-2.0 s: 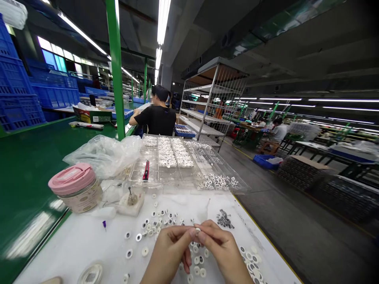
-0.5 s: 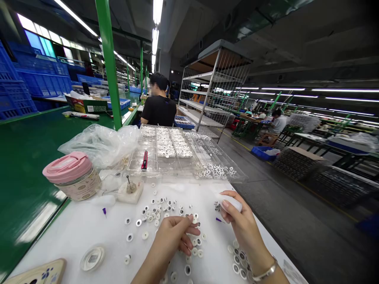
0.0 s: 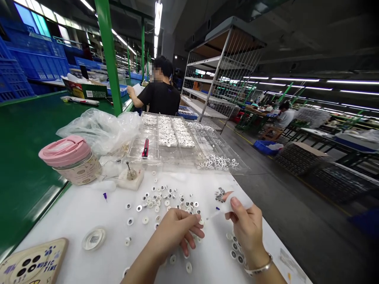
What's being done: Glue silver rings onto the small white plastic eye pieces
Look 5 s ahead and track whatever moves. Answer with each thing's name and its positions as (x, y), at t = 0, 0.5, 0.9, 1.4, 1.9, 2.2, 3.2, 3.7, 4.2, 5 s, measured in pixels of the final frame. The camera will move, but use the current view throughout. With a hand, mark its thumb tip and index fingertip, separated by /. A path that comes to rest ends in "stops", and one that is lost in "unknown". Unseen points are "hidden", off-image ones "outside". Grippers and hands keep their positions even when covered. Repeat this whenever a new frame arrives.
translucent white glue bottle: (235, 204) (232, 206) (229, 206) (228, 209) (230, 209) (231, 209) (228, 213) (227, 213) (230, 211) (228, 213)
left hand: (203, 214)/(203, 230) (202, 214)/(203, 230) (202, 215)/(201, 232) (204, 218)/(202, 238) (203, 217)/(203, 237) (202, 216)/(202, 234) (202, 218)/(201, 239) (202, 218)/(201, 238) (202, 216)/(201, 234) (202, 219)/(201, 238)
right hand: (231, 200)/(223, 201) (229, 205)/(221, 206) (223, 206)/(216, 206) (224, 207)/(217, 213) (227, 207)/(219, 211) (232, 205)/(223, 210) (224, 212)/(218, 216) (225, 212)/(218, 217) (230, 208)/(221, 214) (225, 210)/(218, 215)

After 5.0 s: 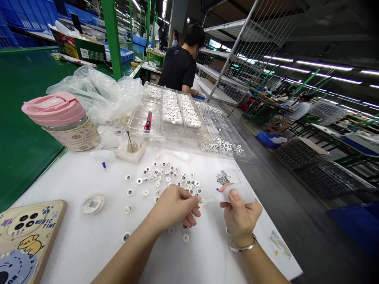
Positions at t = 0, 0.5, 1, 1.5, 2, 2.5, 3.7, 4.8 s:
translucent white glue bottle: (238, 195) (242, 194) (244, 198) (244, 200) (248, 198) (245, 199) (246, 202) (249, 194)
right hand: (231, 191)/(222, 195) (236, 191)/(226, 196) (236, 195)/(228, 201) (234, 197)/(227, 207) (240, 194)/(231, 202) (236, 196)/(228, 203) (234, 197)/(228, 205) (240, 190)/(230, 194)

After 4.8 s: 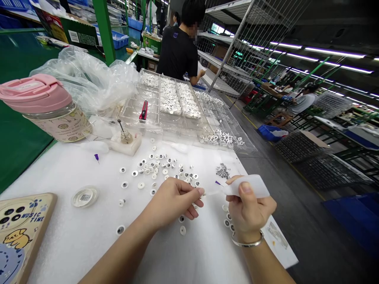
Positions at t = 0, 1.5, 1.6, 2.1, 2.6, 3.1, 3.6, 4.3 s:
translucent white glue bottle: (249, 187) (250, 185) (252, 185) (251, 190) (249, 192) (242, 190) (263, 173) (200, 165)
small white plastic eye piece: (203, 193) (203, 194) (203, 194) (203, 194) (202, 195) (202, 197) (200, 190) (170, 160)
left hand: (206, 190)/(203, 206) (205, 189)/(204, 202) (205, 189)/(203, 202) (205, 190)/(202, 203) (204, 189)/(201, 200) (205, 192)/(200, 202) (203, 186)/(200, 199) (172, 155)/(173, 163)
right hand: (240, 183)/(229, 187) (244, 183)/(231, 188) (245, 183)/(232, 188) (241, 187)/(231, 196) (237, 189)/(230, 199) (233, 185)/(224, 191) (251, 169)/(248, 161) (201, 171)/(211, 153)

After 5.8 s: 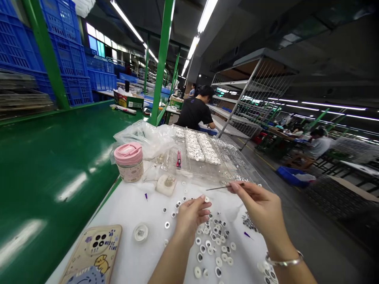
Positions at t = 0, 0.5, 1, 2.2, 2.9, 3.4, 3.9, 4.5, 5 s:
small white plastic eye piece: (207, 200) (207, 200) (208, 199) (206, 197) (184, 193) hidden hidden hidden hidden
thin metal pin tool: (221, 188) (223, 197) (227, 193) (225, 192) (203, 176) (172, 175) stops
small white plastic eye piece: hidden hidden hidden hidden hidden hidden hidden (263, 271) (226, 221)
left hand: (205, 195)/(205, 201) (206, 197)/(205, 201) (206, 196)/(206, 201) (205, 196)/(206, 195) (188, 193)/(185, 191) (181, 196)/(182, 192) (188, 196)/(188, 192) (224, 214)/(222, 217) (229, 219)/(228, 218)
right hand: (233, 187)/(230, 184) (235, 197)/(232, 194) (240, 194)/(237, 191) (238, 190)/(236, 187) (213, 177)/(210, 173) (176, 175)/(176, 167) (267, 239)/(262, 237) (261, 265)/(262, 268) (233, 227)/(226, 223)

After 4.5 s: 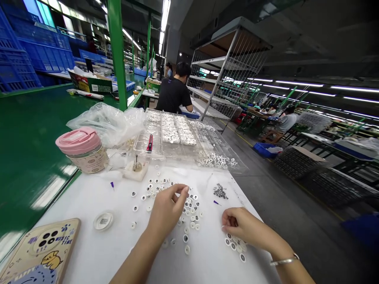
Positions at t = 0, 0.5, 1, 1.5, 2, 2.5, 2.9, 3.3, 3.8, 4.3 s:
small white plastic eye piece: (224, 229) (191, 195) (192, 192) (193, 194) (194, 196) (197, 200) (196, 199) (196, 197) (197, 198) (199, 198)
tiny silver ring: hidden hidden hidden hidden (214, 190) (205, 197) (199, 199) stops
left hand: (187, 188)/(188, 191) (193, 192)/(195, 192) (192, 192)/(191, 191) (192, 194)/(193, 192) (196, 196)/(195, 195) (200, 200)/(198, 199) (198, 199)/(196, 197) (198, 198)/(197, 196) (198, 200)/(198, 196) (202, 201)/(200, 197)
right hand: (223, 225)/(224, 227) (197, 199)/(191, 196) (218, 194)/(215, 193) (217, 196)/(215, 197) (219, 196)/(216, 198) (210, 201)/(205, 200) (202, 200)/(198, 199) (203, 200)/(197, 191) (203, 199)/(198, 198) (203, 197)/(200, 197)

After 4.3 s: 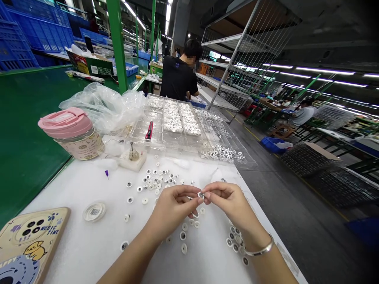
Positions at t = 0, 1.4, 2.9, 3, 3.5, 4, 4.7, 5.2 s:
translucent white glue bottle: (207, 177) (207, 177) (207, 177) (207, 177) (207, 177) (207, 177) (242, 183) (239, 184)
small white plastic eye piece: (200, 195) (195, 191) (195, 188) (194, 188) (194, 189) (196, 191) (198, 195) (203, 203)
left hand: (204, 198)/(202, 193) (200, 195)/(198, 190) (195, 187)/(198, 191) (195, 187)/(197, 191) (194, 186)/(195, 196) (196, 184)/(198, 198) (201, 191)/(201, 206) (206, 198)/(204, 211)
right hand: (205, 194)/(201, 193) (204, 200)/(197, 191) (196, 190)/(193, 188) (197, 190)/(193, 188) (204, 189)/(202, 188) (207, 181)/(204, 174) (238, 178)/(226, 183) (234, 180)/(222, 187)

